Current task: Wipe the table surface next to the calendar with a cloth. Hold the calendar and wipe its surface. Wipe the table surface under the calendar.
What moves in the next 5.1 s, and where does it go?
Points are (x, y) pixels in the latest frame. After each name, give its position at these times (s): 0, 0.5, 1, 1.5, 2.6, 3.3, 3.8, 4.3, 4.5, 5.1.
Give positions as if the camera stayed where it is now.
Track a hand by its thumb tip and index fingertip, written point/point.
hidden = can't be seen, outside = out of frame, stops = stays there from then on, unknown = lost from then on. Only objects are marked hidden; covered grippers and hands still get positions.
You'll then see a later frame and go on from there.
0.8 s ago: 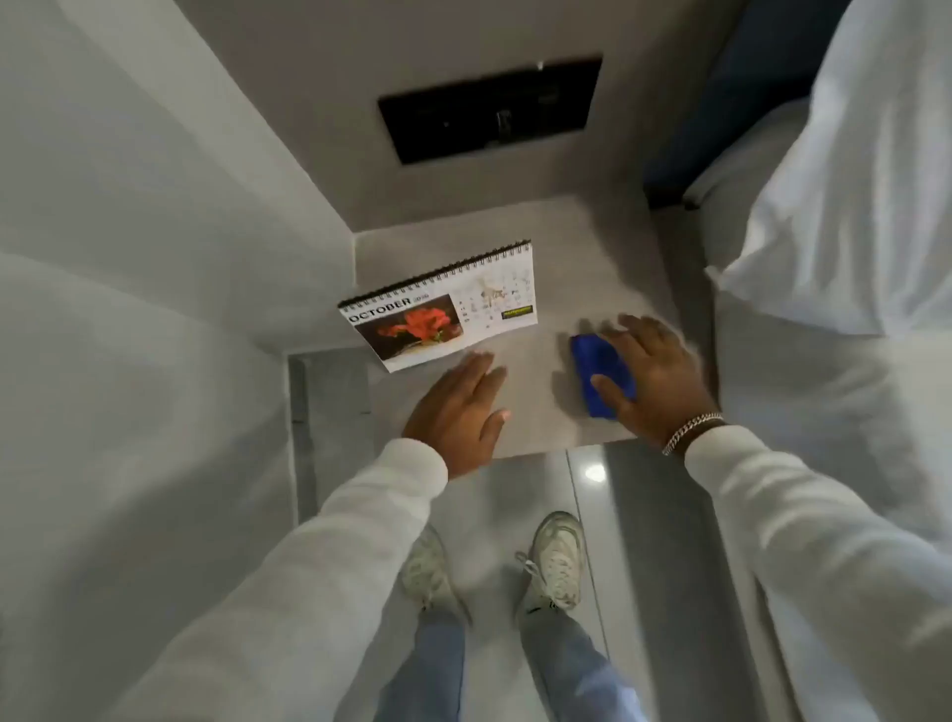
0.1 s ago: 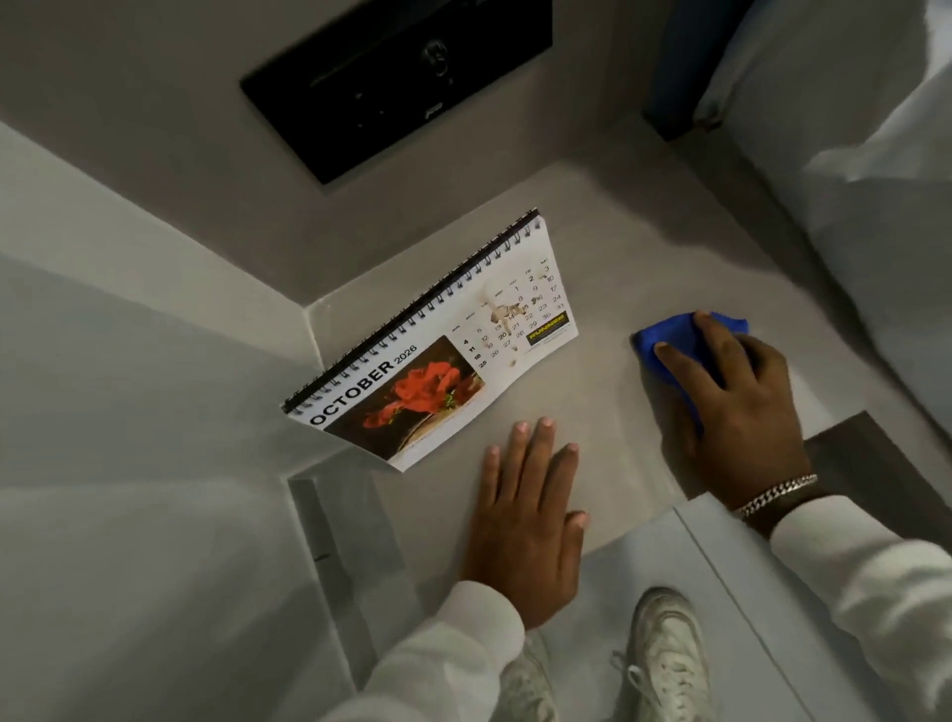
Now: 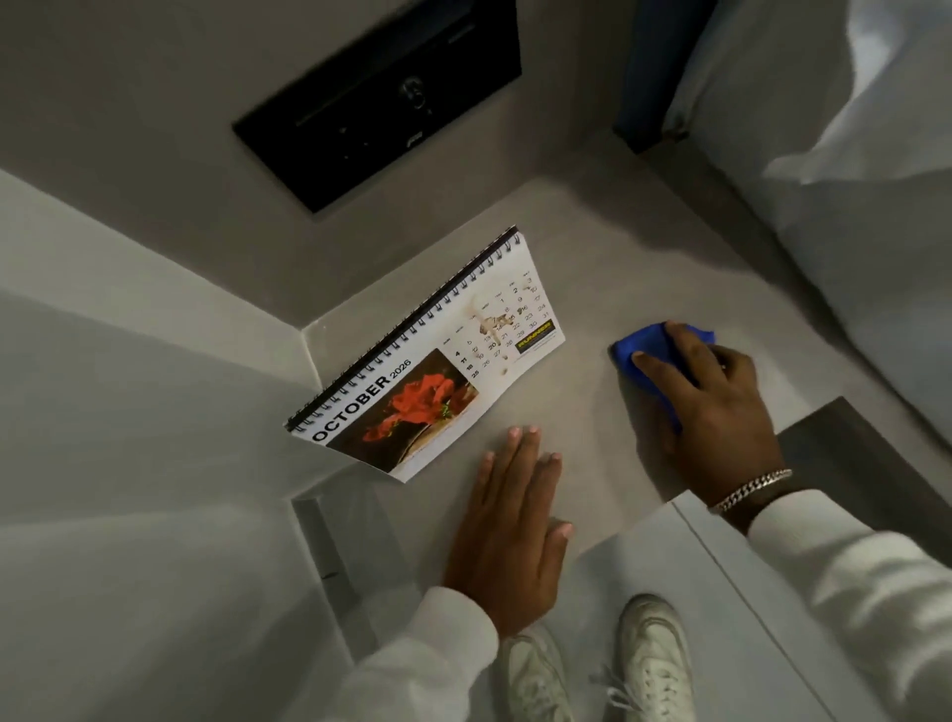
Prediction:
blue cloth: (659, 363) (570, 381) (469, 412) (452, 405) (481, 348) (460, 395) (490, 357) (475, 467) (597, 391) (679, 358)
spiral desk calendar: (436, 359) (436, 359) (456, 342) (441, 342) (427, 340) (430, 343) (422, 348) (433, 350) (446, 361) (431, 370)
left hand: (564, 524)/(557, 459) (443, 392)/(416, 269) (442, 399)/(439, 274) (437, 397)/(434, 278) (435, 397)/(431, 273) (427, 382)/(427, 275) (428, 389)/(430, 278) (442, 388)/(434, 281) (450, 380)/(430, 285) (380, 431)/(296, 379)
right hand: (662, 405)/(649, 354) (565, 388)/(582, 343) (450, 431)/(473, 379) (416, 432)/(454, 374) (452, 373)/(482, 314) (433, 424)/(462, 362) (467, 378)/(507, 327) (483, 490)/(463, 419) (617, 425)/(584, 351) (625, 423)/(642, 337)

